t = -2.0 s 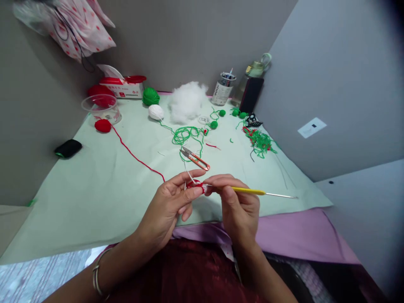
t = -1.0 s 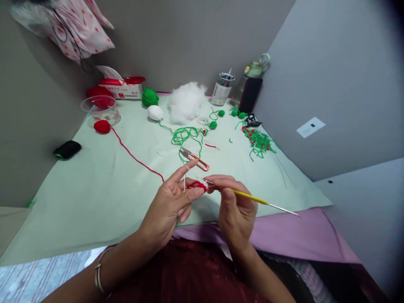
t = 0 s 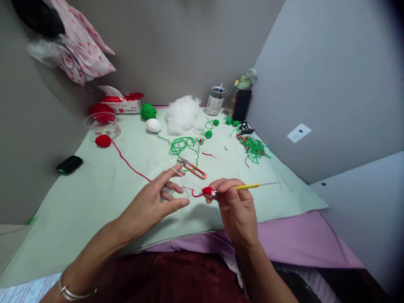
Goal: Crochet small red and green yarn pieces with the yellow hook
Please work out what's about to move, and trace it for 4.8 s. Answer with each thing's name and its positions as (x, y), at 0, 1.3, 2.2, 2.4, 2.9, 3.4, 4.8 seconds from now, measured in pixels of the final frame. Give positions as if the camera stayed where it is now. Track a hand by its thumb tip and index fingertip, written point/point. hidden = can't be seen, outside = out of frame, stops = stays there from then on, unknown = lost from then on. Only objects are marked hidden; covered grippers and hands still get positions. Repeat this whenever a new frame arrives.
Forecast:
yellow crochet hook: (246, 187) (233, 228) (174, 236) (174, 251) (158, 228) (148, 219) (153, 217)
small red and white crochet piece: (208, 193) (192, 200) (169, 201) (172, 205) (174, 196) (161, 191) (162, 190)
orange thread snips: (193, 168) (193, 168) (193, 164) (199, 170) (199, 171) (209, 169) (201, 175)
white yarn strand: (182, 178) (176, 188) (157, 188) (160, 192) (166, 187) (151, 182) (151, 180)
left hand: (187, 193)/(186, 165) (197, 189)/(196, 178) (176, 195)/(175, 171) (177, 201)/(178, 175) (180, 192)/(184, 177) (168, 182)/(166, 175) (168, 177)/(165, 179)
right hand: (229, 185)/(219, 191) (205, 205)/(195, 196) (206, 166)/(199, 167) (212, 172)/(199, 172) (202, 193)/(192, 184) (196, 179)/(201, 189) (193, 182)/(187, 192)

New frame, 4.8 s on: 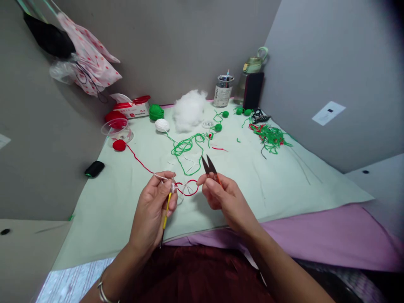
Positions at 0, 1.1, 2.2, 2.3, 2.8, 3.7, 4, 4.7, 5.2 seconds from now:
yellow crochet hook: (166, 214) (170, 217) (166, 216) (163, 210) (176, 197) (187, 188) (201, 193) (209, 197) (201, 189)
small red and white crochet piece: (173, 188) (174, 187) (176, 191) (170, 182) (179, 172) (163, 193) (176, 201) (175, 202) (177, 191)
orange thread snips: (211, 171) (188, 196) (192, 190) (210, 164) (216, 165) stops
white yarn strand: (162, 178) (167, 179) (165, 179) (161, 174) (170, 169) (147, 187) (147, 194) (141, 195) (167, 178)
left hand: (177, 175)/(175, 177) (182, 177)/(180, 179) (180, 179)/(176, 178) (172, 172)/(174, 170) (184, 162)/(180, 167) (169, 187)/(165, 185) (160, 201)/(165, 201) (97, 160)/(151, 151) (177, 184)/(182, 168)
right hand: (203, 178)/(198, 189) (190, 197)/(187, 216) (202, 182)/(196, 204) (210, 170)/(205, 176) (179, 203)/(167, 201) (169, 188)/(165, 188) (177, 192)/(178, 191) (181, 188)/(186, 182) (179, 184)/(175, 177)

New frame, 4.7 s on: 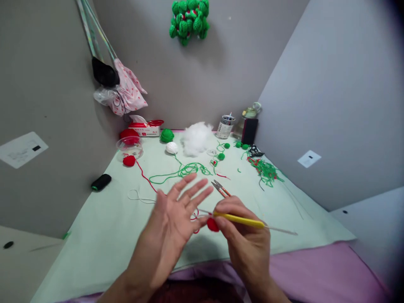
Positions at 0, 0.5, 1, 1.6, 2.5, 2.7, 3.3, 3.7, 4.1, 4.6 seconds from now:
yellow crochet hook: (244, 221) (228, 214) (231, 210) (230, 198) (230, 214) (230, 220) (232, 200) (222, 233) (222, 227) (230, 198)
small red and white crochet piece: (213, 224) (204, 214) (200, 211) (195, 211) (196, 209) (194, 208) (194, 211) (193, 212) (195, 212) (197, 208)
white yarn strand: (193, 214) (192, 201) (186, 200) stops
left hand: (164, 182)/(195, 178) (204, 208)/(204, 193) (201, 207)/(197, 189) (198, 207)/(195, 191) (202, 207)/(197, 190) (198, 204)/(199, 194) (200, 207)/(197, 193) stops
right hand: (218, 211)/(220, 206) (205, 207)/(205, 201) (212, 206)/(204, 200) (219, 199)/(209, 205) (204, 210)/(195, 206) (209, 209)/(199, 206) (217, 201)/(206, 205) (206, 214)/(196, 207) (203, 210)/(194, 206) (213, 198)/(205, 201)

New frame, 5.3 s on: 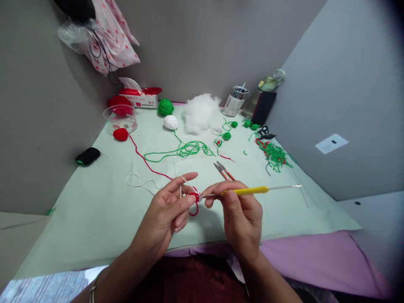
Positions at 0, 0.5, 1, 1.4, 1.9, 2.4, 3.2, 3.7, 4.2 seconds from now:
yellow crochet hook: (249, 191) (258, 209) (248, 199) (248, 209) (243, 185) (258, 203) (236, 218) (247, 188) (244, 218)
white yarn strand: (182, 184) (181, 184) (186, 184) (190, 185) (187, 185) (182, 184) (189, 185) (188, 184) (191, 186)
right hand: (226, 192)/(213, 194) (223, 201)/(210, 199) (221, 194)/(208, 194) (217, 197)/(207, 192) (227, 185)/(214, 191) (225, 199)/(213, 195) (210, 199)/(200, 193) (223, 186)/(212, 189) (216, 201)/(205, 196)

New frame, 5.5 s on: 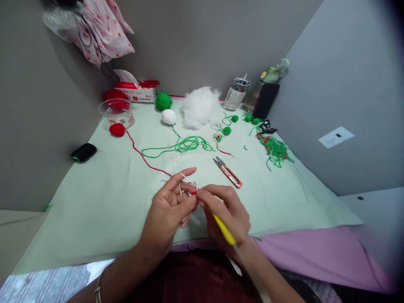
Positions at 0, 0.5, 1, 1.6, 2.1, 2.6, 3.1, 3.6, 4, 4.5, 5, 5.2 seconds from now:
yellow crochet hook: (224, 230) (241, 208) (248, 185) (259, 193) (256, 192) (246, 181) (242, 177) (247, 180) (263, 208) (234, 230) (227, 225) (255, 186)
white yarn strand: (181, 183) (187, 181) (188, 181) (189, 178) (189, 178) (187, 180) (192, 181) (188, 181) (185, 181) (194, 183) (197, 181) (189, 178)
left hand: (206, 193)/(197, 170) (207, 191)/(203, 171) (208, 189)/(205, 172) (204, 189)/(203, 173) (203, 187)/(204, 174) (207, 192)/(202, 171) (208, 193)/(207, 174) (209, 191)/(204, 172) (207, 191)/(200, 171) (208, 190)/(205, 175) (207, 190)/(207, 176) (205, 189)/(204, 174)
right hand: (206, 203)/(195, 195) (208, 194)/(197, 189) (221, 181)/(211, 184) (225, 188)/(213, 188) (224, 187)/(212, 185) (228, 181)/(216, 185) (232, 178)/(220, 185) (232, 180)/(218, 186) (229, 201)/(216, 197) (214, 201)/(203, 194) (211, 197)/(203, 189) (228, 185)/(217, 186)

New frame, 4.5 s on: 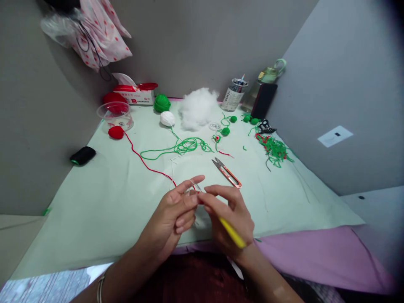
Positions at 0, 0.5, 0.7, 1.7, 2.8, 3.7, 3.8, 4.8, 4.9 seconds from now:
yellow crochet hook: (232, 232) (225, 227) (252, 187) (251, 207) (248, 190) (251, 209) (252, 196) (248, 184) (252, 198)
white yarn strand: (192, 184) (195, 183) (187, 180) (183, 181) (185, 180) (185, 182) (186, 183) (185, 182) (182, 182)
right hand: (211, 203)/(200, 196) (209, 199)/(200, 191) (225, 186)/(214, 188) (219, 196)/(208, 195) (221, 188)/(210, 190) (218, 196)/(205, 193) (221, 192)/(209, 193) (226, 185)/(213, 188) (221, 194)/(207, 192)

